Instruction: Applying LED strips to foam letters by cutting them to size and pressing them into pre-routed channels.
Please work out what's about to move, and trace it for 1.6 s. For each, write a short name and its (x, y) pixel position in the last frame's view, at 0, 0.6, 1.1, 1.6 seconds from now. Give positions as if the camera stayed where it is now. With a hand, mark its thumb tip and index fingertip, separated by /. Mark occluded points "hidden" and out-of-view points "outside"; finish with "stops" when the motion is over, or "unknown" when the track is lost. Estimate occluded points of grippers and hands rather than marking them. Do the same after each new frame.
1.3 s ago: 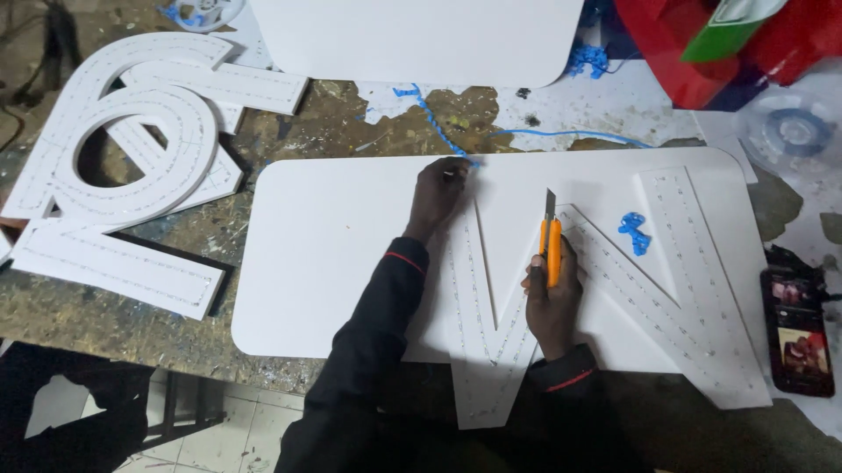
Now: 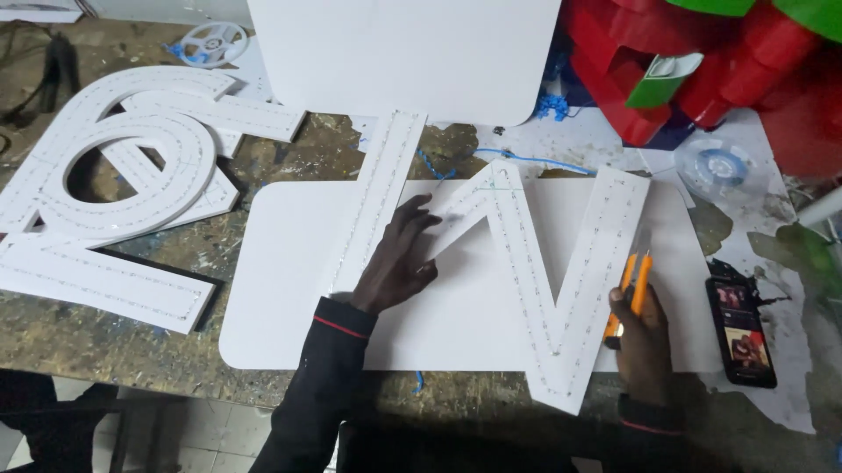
white foam letter W: (500, 194) (459, 137) (281, 158) (82, 121)
orange utility knife: (630, 289) (571, 266) (492, 253) (492, 258)
left hand: (428, 262)/(439, 223) (461, 323)/(457, 282) (357, 289)/(350, 263) (274, 204)/(271, 192)
right hand: (613, 291)/(627, 273) (537, 273)/(548, 241) (470, 259)/(476, 233) (467, 263)/(472, 247)

